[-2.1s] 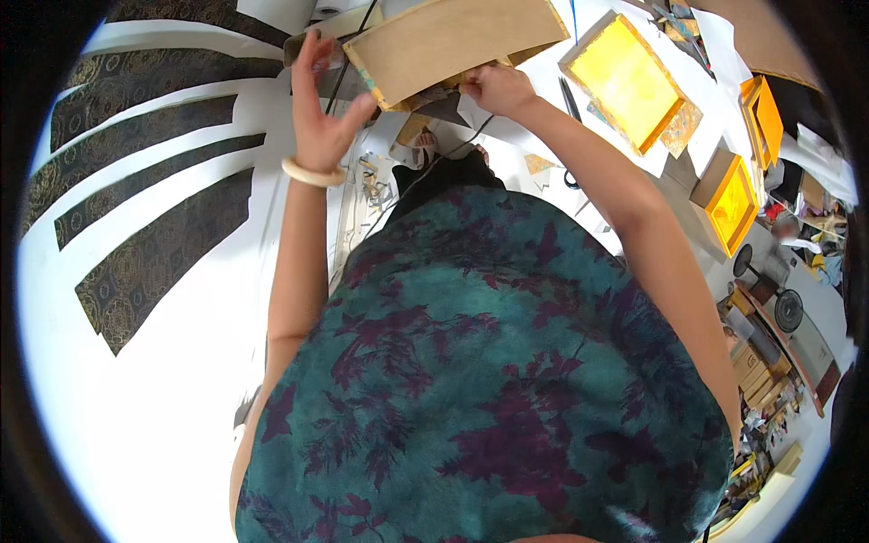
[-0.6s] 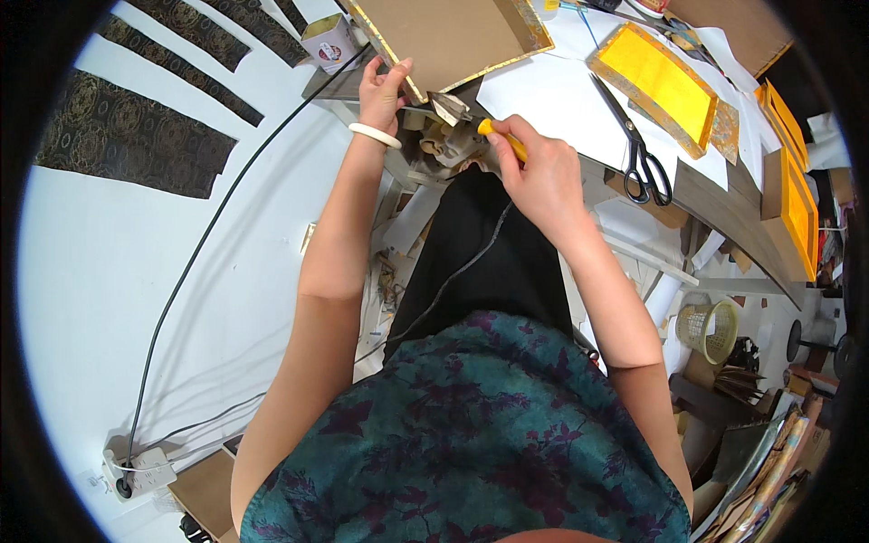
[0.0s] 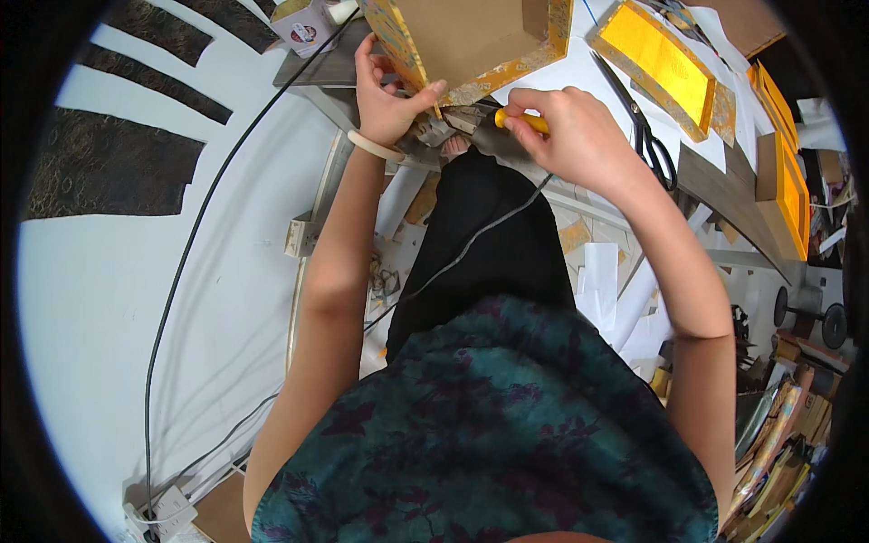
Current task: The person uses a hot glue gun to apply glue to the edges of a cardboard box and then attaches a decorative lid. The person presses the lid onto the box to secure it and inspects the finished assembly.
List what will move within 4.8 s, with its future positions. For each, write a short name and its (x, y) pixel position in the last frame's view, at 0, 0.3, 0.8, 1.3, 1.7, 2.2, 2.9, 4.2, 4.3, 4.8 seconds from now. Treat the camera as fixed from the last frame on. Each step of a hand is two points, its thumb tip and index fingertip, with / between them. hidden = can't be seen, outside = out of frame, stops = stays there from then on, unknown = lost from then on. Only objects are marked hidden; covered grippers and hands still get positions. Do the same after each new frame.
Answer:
brocade-covered cardboard box: (468, 41) (475, 55) (465, 50) (481, 22) (485, 29) (520, 49) (518, 65) (437, 33) (437, 33) (439, 40)
yellow-handled mini iron: (500, 118) (500, 127) (493, 88) (598, 140) (563, 146) (564, 129) (551, 140) (518, 132) (505, 136) (539, 116)
left hand: (441, 84)/(379, 37) (455, 109)/(390, 43) (440, 87)/(384, 35) (405, 33)/(404, 38) (430, 18)/outside (442, 29)/outside (425, 25)/outside (373, 66)/(381, 51) stops
right hand: (515, 122)/(520, 120) (514, 134)/(514, 129) (508, 90)/(512, 84) (611, 163)/(604, 151) (599, 148)/(579, 161) (601, 114)/(562, 168) (593, 135)/(558, 187) (532, 155)/(537, 140) (521, 156)/(525, 145) (550, 131)/(554, 127)

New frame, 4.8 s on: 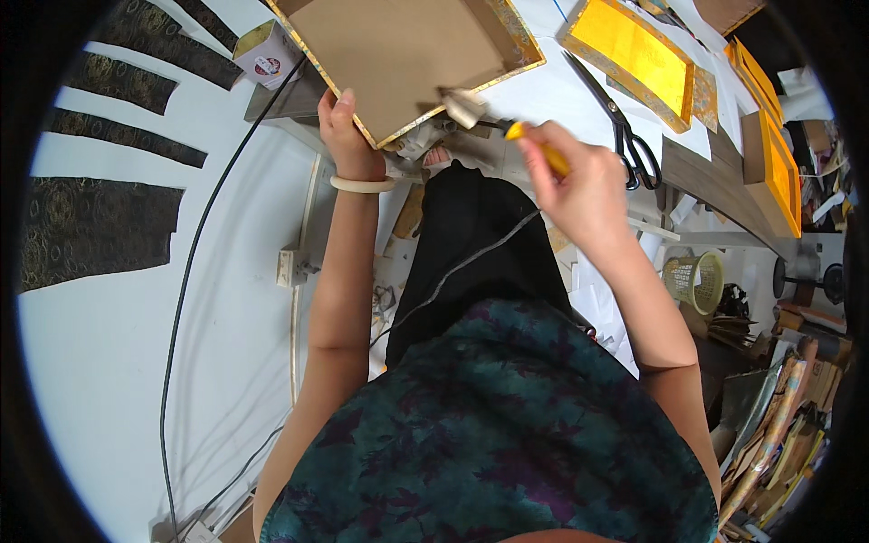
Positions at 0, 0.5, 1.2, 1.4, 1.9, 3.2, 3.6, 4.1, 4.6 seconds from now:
brocade-covered cardboard box: (405, 57) (400, 53) (411, 63) (412, 62) (414, 58) (423, 53) (426, 50) (428, 43) (429, 42)
yellow-handled mini iron: (512, 130) (539, 98) (498, 102) (495, 97) (481, 98) (516, 86) (519, 84) (525, 82) (533, 76)
left hand: (344, 94)/(345, 77) (369, 98)/(311, 61) (394, 137)/(329, 80) (398, 139)/(328, 80) (405, 133)/(332, 76) (407, 127)/(336, 73) (411, 127)/(340, 73) stops
right hand: (525, 146)/(529, 141) (547, 100)/(558, 105) (503, 98)/(528, 96) (497, 94)/(525, 89) (483, 94)/(508, 86) (519, 83)/(537, 82) (526, 84)/(539, 84) (540, 85)/(548, 85) (544, 79)/(551, 78)

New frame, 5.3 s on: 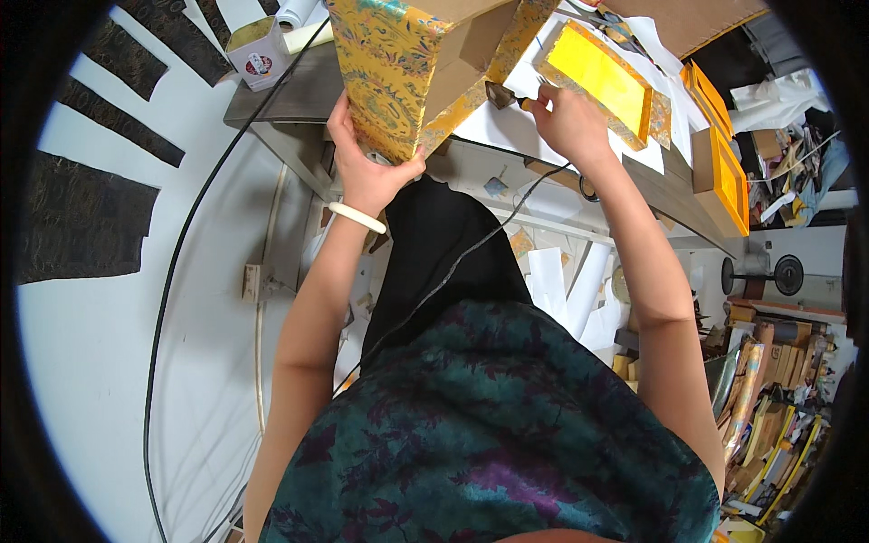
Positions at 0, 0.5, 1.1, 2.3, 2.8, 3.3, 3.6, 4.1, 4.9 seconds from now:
brocade-covered cardboard box: (428, 65) (421, 73) (411, 76) hidden (418, 64) (428, 70) stops
yellow-handled mini iron: (523, 102) (503, 89) (476, 114) (469, 127) (524, 97) (511, 91) (505, 86) (504, 85) (497, 96)
right hand: (532, 103)/(538, 104) (512, 94)/(518, 95) (488, 117)/(488, 111) (483, 129)/(485, 124) (539, 96)/(537, 93) (528, 105)/(519, 93) (516, 92)/(512, 91) (517, 96)/(515, 93) (510, 99)/(504, 95)

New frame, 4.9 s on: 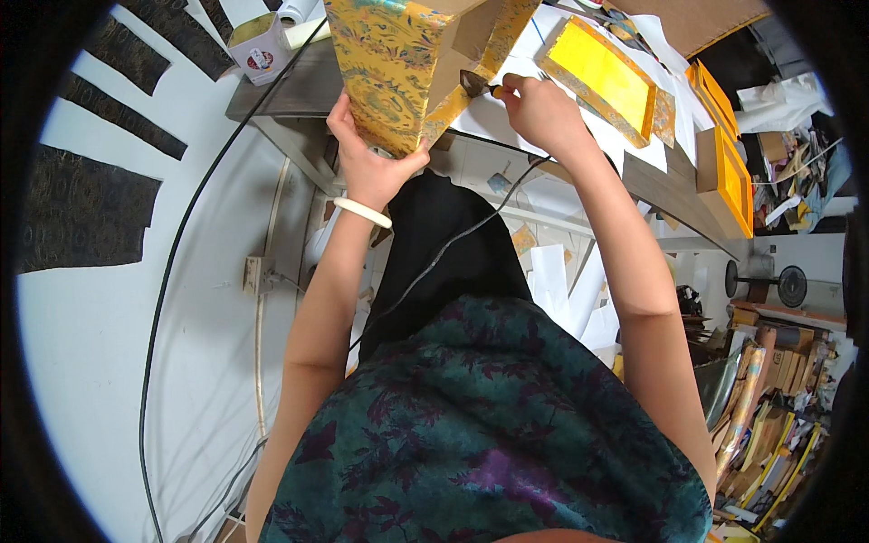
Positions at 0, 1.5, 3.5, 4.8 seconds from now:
brocade-covered cardboard box: (428, 65) (387, 63) (213, 221) (467, 74)
yellow-handled mini iron: (496, 91) (470, 145) (234, 40) (243, 20)
left hand: (426, 143)/(350, 92) (368, 143)/(383, 143) (192, 402)/(160, 357) unknown
right hand: (508, 94)/(503, 90) (460, 153)/(462, 151) (237, 39)/(247, 39) unknown

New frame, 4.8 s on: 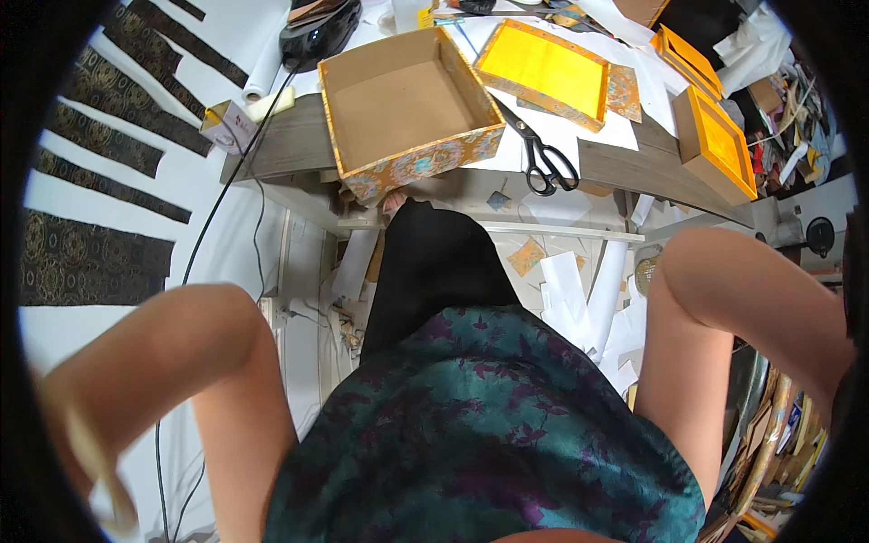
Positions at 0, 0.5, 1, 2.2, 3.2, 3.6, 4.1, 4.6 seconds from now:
brocade-covered cardboard box: (407, 111) (407, 111) (407, 111) (407, 111) (412, 164) (405, 152) (398, 134) (387, 126)
yellow-trimmed brocade lid: (543, 72) (543, 72) (543, 72) (407, 59) (407, 85) (405, 84) (396, 79) (392, 77)

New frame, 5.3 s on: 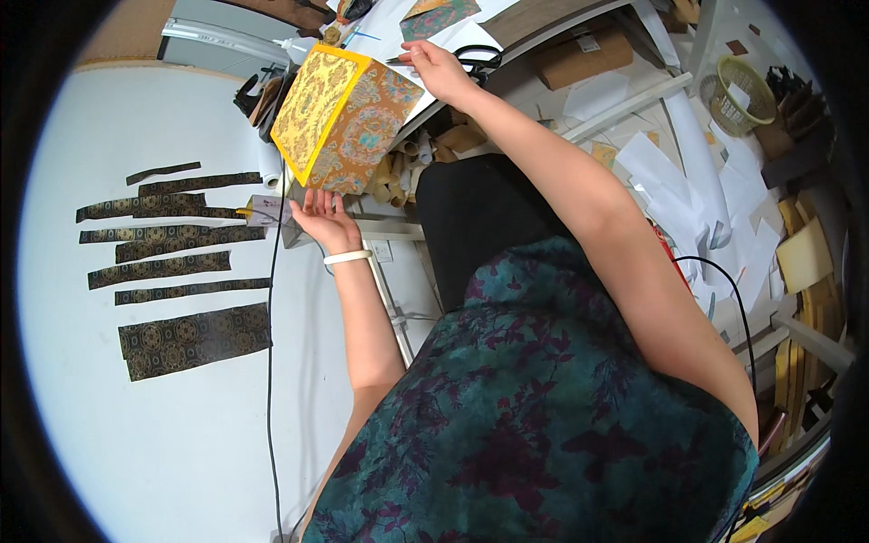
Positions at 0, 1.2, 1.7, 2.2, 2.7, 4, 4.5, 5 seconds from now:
brocade-covered cardboard box: (364, 133) (363, 132) (360, 132) (364, 162) (354, 169) (332, 139) (314, 130) (327, 130)
yellow-trimmed brocade lid: (316, 106) (319, 106) (330, 103) (359, 99) (359, 100) (339, 74) (325, 69) (331, 71)
black scissors: (464, 60) (430, 60) (442, 34) (397, 34) (397, 34) (397, 34) hidden hidden
left hand: (289, 203)/(310, 188) (299, 160)/(339, 156) (304, 164)/(346, 155) (366, 159)/(411, 168) (305, 170)/(316, 158) (290, 140)/(302, 140) (273, 151)/(286, 143) (278, 161)/(295, 151)
right hand: (408, 49)/(400, 48) (437, 75)/(434, 64) (464, 48)/(459, 36) (427, 98)/(474, 94) (414, 92)/(461, 84) (401, 27)/(433, 54) (389, 4)/(412, 34) (393, 11)/(411, 36)

